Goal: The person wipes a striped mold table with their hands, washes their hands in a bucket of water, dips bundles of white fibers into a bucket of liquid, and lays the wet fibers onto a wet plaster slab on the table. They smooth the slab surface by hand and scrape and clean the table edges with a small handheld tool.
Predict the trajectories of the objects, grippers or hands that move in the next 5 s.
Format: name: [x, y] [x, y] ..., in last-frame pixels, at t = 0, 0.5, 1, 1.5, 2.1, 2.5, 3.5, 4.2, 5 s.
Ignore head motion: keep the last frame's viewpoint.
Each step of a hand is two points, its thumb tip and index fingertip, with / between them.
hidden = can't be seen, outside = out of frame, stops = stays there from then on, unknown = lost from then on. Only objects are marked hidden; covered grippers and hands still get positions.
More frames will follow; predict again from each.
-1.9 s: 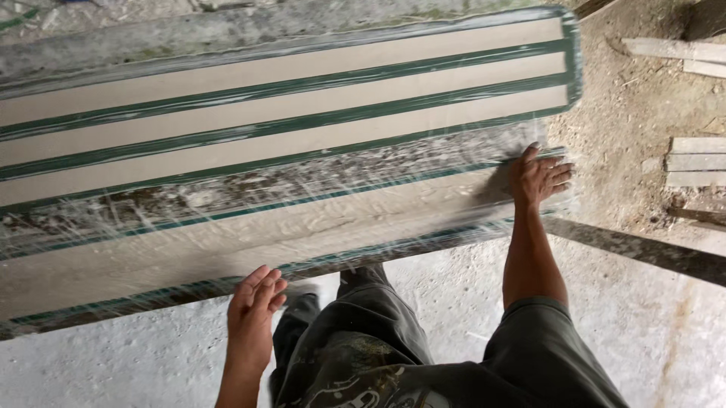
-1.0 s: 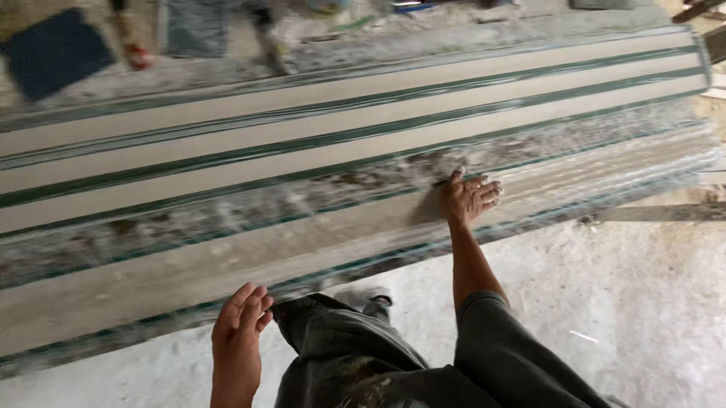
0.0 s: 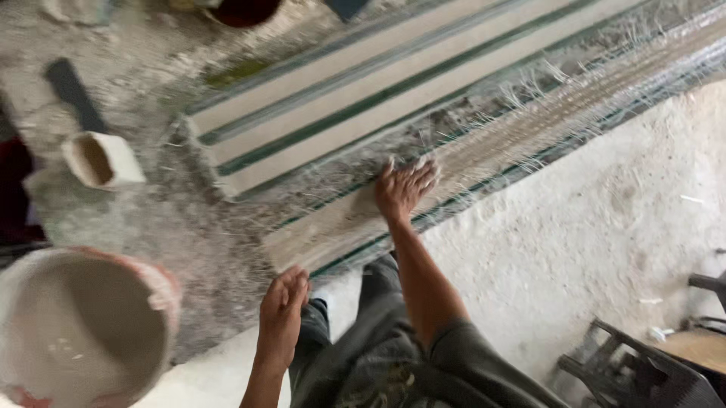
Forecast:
left hand: [300, 277]/[300, 267] [261, 306]/[264, 294] [258, 308]/[255, 294] [322, 310]/[317, 304] [332, 323]/[327, 313] [322, 323]/[317, 314] [304, 345]/[297, 337] [264, 296]/[264, 284] [300, 226]/[297, 241]
right hand: [389, 159]/[424, 156] [277, 256]/[302, 227] [306, 276]/[289, 247] [306, 276]/[282, 256] [435, 193]/[426, 166] [350, 166]/[356, 166] [274, 259]/[271, 228] [293, 201]/[295, 202] [338, 223]/[338, 210]

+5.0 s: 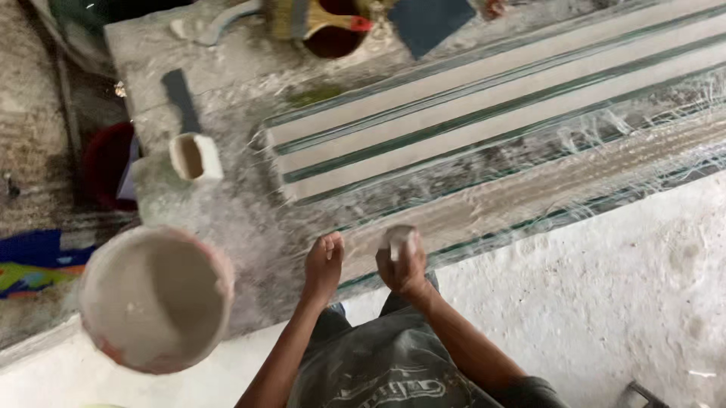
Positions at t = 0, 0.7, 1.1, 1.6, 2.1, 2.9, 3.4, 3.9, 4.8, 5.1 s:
plaster-crusted scraper with dark blade: hidden outside outside [450, 166] [382, 297] [387, 306] [361, 284] [416, 283] [395, 287] [424, 282]
left hand: [344, 238]/[338, 251] [473, 157]/[463, 157] [413, 213]/[407, 211] [395, 176]/[381, 166] [341, 318]/[339, 313] [328, 284]/[325, 278] [323, 280]/[322, 274] [326, 296]/[329, 287] [335, 293]/[340, 286] [347, 290]/[359, 281]
right hand: [380, 242]/[382, 231] [576, 29]/[587, 28] outside/[584, 5] [505, 158]/[482, 163] [376, 292]/[368, 297] [374, 292]/[368, 287] [341, 271]/[344, 271] [402, 263]/[404, 267] [376, 271]/[377, 275] [407, 263]/[409, 271]

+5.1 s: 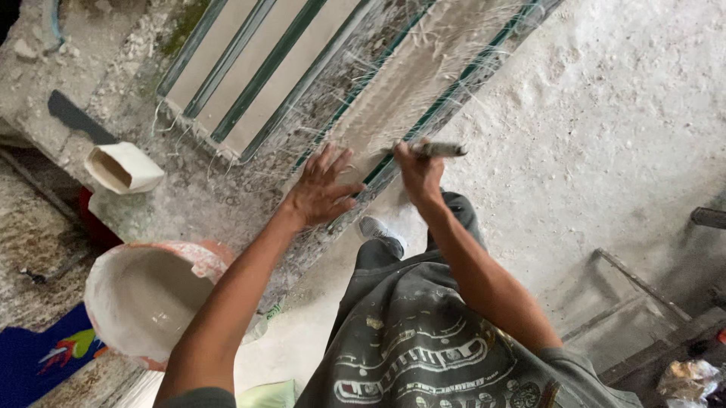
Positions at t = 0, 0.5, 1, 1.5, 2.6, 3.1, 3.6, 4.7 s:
plaster-crusted scraper with dark blade: [424, 150] [533, 47] outside outside outside outside outside outside
left hand: [354, 203]/[362, 188] [443, 104]/[450, 94] outside outside outside outside outside outside
right hand: [398, 141]/[405, 149] [506, 26]/[508, 40] outside outside outside outside outside outside

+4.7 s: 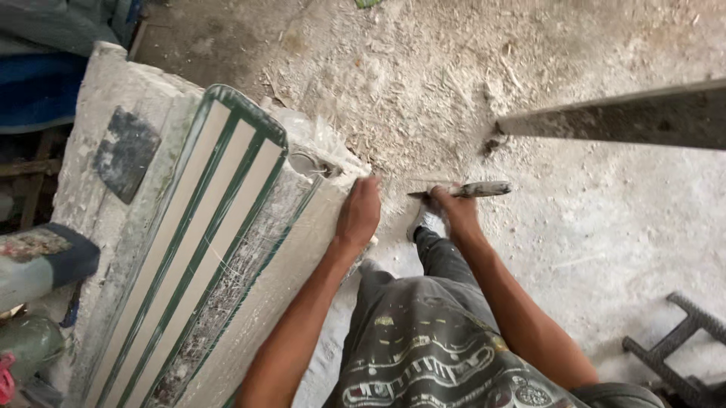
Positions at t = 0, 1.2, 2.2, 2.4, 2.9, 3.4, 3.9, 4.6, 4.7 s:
plaster-crusted scraper with dark blade: [461, 192] [433, 169] [451, 128] [447, 120] [371, 125] [375, 119] [345, 93] [301, 118] [300, 125]
left hand: [376, 188]/[375, 173] [377, 197]/[349, 170] [380, 175]/[350, 135] [368, 157]/[363, 136] [323, 164]/[297, 156] [358, 165]/[334, 155] [350, 176]/[323, 177] [338, 174]/[311, 167] [327, 185]/[301, 183]
right hand: [432, 184]/[432, 184] [411, 163]/[407, 168] [430, 131]/[426, 140] [425, 124]/[422, 132] [350, 133]/[350, 144] [355, 127]/[355, 136] [336, 121]/[334, 121] [313, 139]/[318, 143] [312, 143]/[319, 143]

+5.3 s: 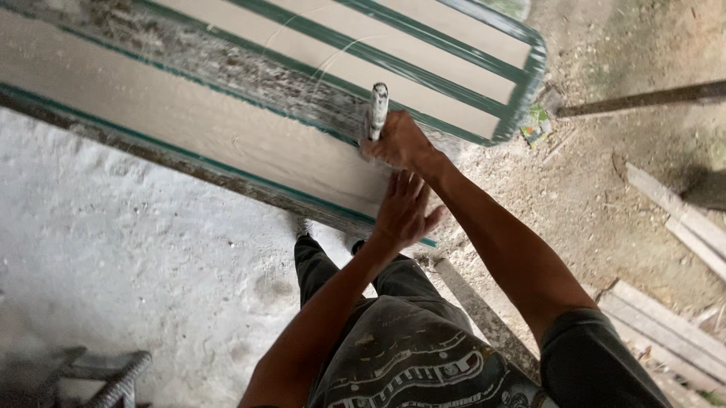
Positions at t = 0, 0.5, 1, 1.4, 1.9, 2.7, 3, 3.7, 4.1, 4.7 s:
plaster-crusted scraper with dark blade: [375, 119] [260, 54] outside outside outside outside outside outside outside outside
left hand: [442, 211]/[429, 174] [340, 154]/[324, 119] [201, 87]/[179, 48] [60, 27]/outside outside outside outside outside outside outside
right hand: [367, 144]/[374, 148] [271, 86]/[281, 84] [115, 9]/[130, 8] outside outside outside outside outside outside outside

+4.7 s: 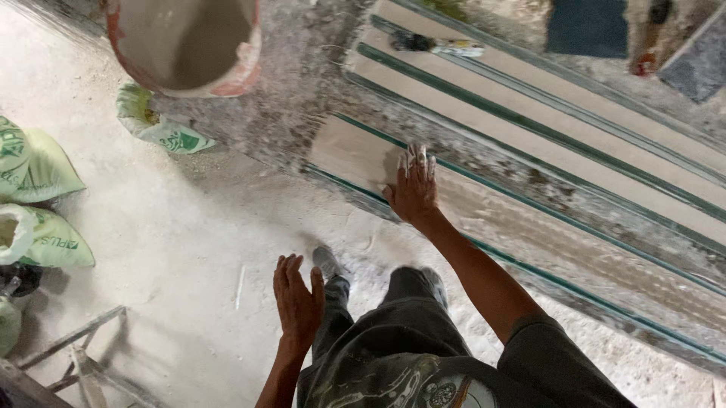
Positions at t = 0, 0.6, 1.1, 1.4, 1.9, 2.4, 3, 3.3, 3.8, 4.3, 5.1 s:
left hand: [317, 270]/[300, 257] [506, 329]/[488, 312] outside/[650, 392] outside outside outside outside outside outside [581, 333]/[554, 319] [326, 206]/[312, 195]
right hand: [382, 185]/[402, 150] [527, 252]/[547, 219] [681, 320]/[702, 287] outside outside outside outside outside [715, 304]/[703, 293] [515, 213]/[504, 196] [314, 92]/[313, 88]

